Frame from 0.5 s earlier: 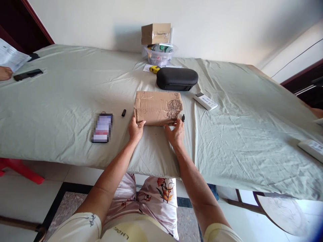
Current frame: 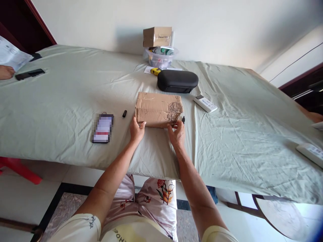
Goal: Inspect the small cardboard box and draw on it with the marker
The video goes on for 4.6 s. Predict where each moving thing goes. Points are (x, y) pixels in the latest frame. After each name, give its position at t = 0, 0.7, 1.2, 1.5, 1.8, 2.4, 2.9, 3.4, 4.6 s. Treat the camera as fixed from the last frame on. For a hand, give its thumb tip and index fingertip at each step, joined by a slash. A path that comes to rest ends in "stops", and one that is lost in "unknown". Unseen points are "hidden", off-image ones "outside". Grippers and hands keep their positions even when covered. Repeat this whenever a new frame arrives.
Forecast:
small cardboard box with scribbles: (159, 110) (158, 111) (157, 110) (158, 108) (159, 108) (158, 106) (157, 106) (156, 108) (149, 106)
left hand: (145, 120)/(138, 116) (140, 116)/(137, 112) (141, 119)/(136, 113) (145, 117)/(133, 110) (154, 123)/(135, 110) (150, 120)/(134, 109) (145, 118)/(130, 109) (143, 116)/(131, 110) (148, 119)/(139, 108)
right hand: (168, 124)/(173, 122) (174, 121)/(173, 123) (169, 126)/(172, 125) (173, 122)/(177, 118) (162, 124)/(180, 114) (170, 123)/(179, 114) (170, 124)/(172, 122) (174, 123)/(177, 120) (148, 137)/(145, 131)

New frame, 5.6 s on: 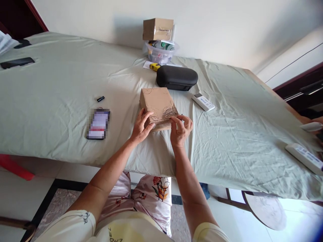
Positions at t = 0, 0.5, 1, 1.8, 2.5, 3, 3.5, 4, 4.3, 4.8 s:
small cardboard box with scribbles: (158, 108) (156, 108) (155, 107) (155, 107) (151, 106) (153, 107) (152, 105) stops
black marker: (182, 119) (182, 119) (182, 119) (182, 119) (182, 122) (178, 121) (180, 119) (186, 130) (171, 134) (171, 134)
left hand: (154, 123)/(152, 114) (148, 121)/(146, 111) (148, 119)/(144, 110) (148, 118)/(144, 110) (143, 116)/(138, 106) (146, 118)/(141, 107) (143, 117)/(139, 105) stops
right hand: (172, 119)/(169, 118) (170, 120)/(172, 114) (163, 122)/(165, 116) (162, 120)/(165, 114) (175, 125)/(175, 121) (171, 121)/(174, 116) (169, 119)/(176, 112) (183, 127)/(179, 120) (163, 128)/(162, 127) (163, 125)/(162, 126)

